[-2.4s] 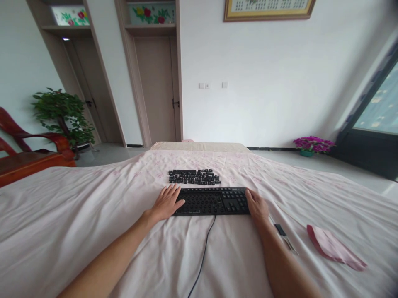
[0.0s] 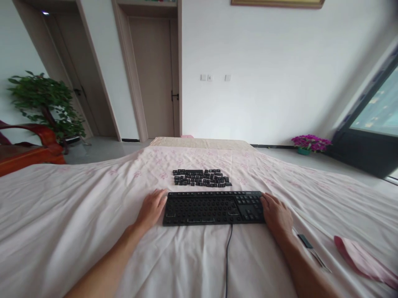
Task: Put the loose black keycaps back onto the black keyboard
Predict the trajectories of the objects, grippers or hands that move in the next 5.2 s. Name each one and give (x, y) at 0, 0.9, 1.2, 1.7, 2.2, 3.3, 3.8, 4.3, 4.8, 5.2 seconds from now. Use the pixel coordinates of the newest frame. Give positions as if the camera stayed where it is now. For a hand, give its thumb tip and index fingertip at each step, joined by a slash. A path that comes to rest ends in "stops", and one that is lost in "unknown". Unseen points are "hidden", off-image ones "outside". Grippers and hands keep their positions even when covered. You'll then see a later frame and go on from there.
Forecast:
black keycap: hidden hidden hidden (178, 184) (178, 184) (174, 189) (171, 196) stops
right hand: (264, 198)/(262, 193) (178, 181)/(177, 181) (177, 183)/(177, 183) (178, 182)/(179, 182) (179, 182)/(179, 183) (175, 189)/(174, 188) (171, 197)/(171, 197) (169, 198)/(172, 200) (170, 197)/(172, 201) (172, 205)/(171, 204)

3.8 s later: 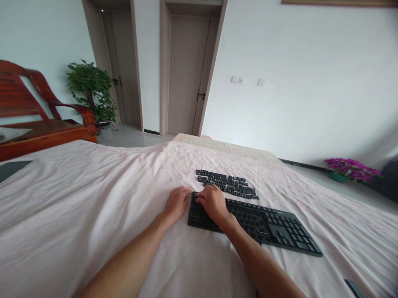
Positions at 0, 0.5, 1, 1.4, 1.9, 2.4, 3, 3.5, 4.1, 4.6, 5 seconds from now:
black keycap: hidden hidden hidden hidden (206, 185) (205, 185) (202, 184) (201, 197) stops
right hand: (197, 198)/(196, 197) (196, 198)/(197, 201) (197, 197)/(197, 202) (198, 206)/(196, 204) (211, 184)/(208, 185) (207, 183)/(206, 184) (204, 186)/(203, 185) (202, 200)/(201, 198) (203, 202)/(200, 204) (209, 199)/(202, 198) (211, 183)/(212, 186)

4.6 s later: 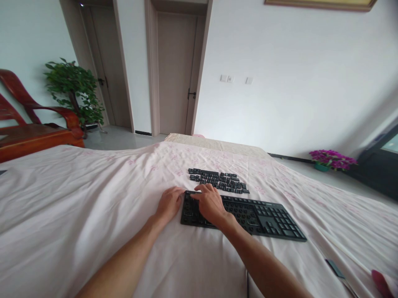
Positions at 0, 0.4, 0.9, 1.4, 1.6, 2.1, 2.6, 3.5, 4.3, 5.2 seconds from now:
black keycap: hidden (202, 183) (201, 184) (201, 183) (199, 183) (199, 189) (197, 196) stops
right hand: (200, 197)/(193, 196) (203, 181)/(204, 184) (203, 181)/(202, 182) (202, 182)/(201, 183) (200, 184)/(199, 184) (201, 189)/(200, 188) (197, 197)/(198, 200) (200, 204)/(197, 202) (207, 180)/(208, 183) (202, 188)/(202, 188)

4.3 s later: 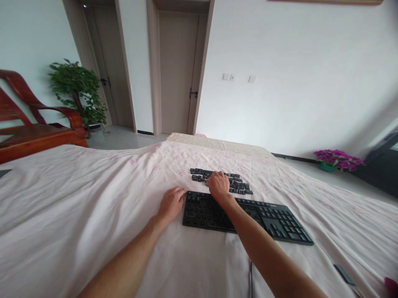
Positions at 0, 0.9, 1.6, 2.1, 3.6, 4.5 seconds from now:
black keycap: (208, 184) (204, 188) (204, 197) stops
right hand: (209, 180)/(210, 183) (205, 188)/(204, 188) (204, 199)/(204, 200) (204, 199)/(205, 202) (209, 208)/(204, 203) (212, 183)/(213, 185)

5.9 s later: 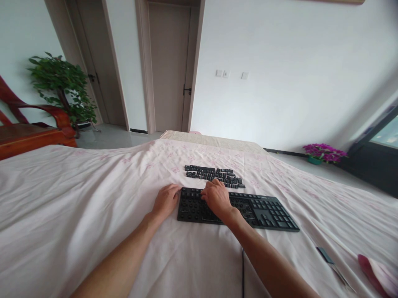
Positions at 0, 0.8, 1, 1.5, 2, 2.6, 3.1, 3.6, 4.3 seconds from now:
black keycap: hidden hidden hidden (211, 182) (210, 182) (209, 181) (208, 193) stops
right hand: (203, 195)/(204, 198) (208, 202)/(204, 203) (212, 188)/(208, 189) (212, 180)/(213, 182) (211, 179)/(210, 181) (210, 180)/(210, 182) (208, 196)/(209, 199) (208, 198)/(209, 200) (216, 192)/(211, 193)

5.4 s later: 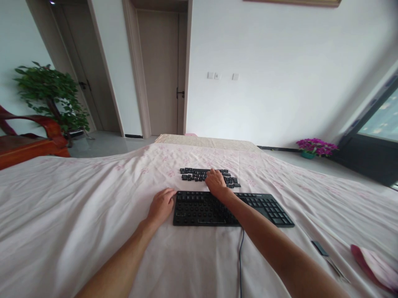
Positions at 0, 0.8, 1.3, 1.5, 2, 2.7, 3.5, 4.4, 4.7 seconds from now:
black keycap: (208, 183) (208, 195) stops
right hand: (207, 183)/(207, 183) (207, 198)/(209, 201) (207, 199)/(209, 202) (208, 199)/(209, 202) (208, 199)/(209, 202) (208, 199)/(208, 202) (215, 202)/(207, 200) (215, 181)/(214, 183) (214, 182)/(214, 182)

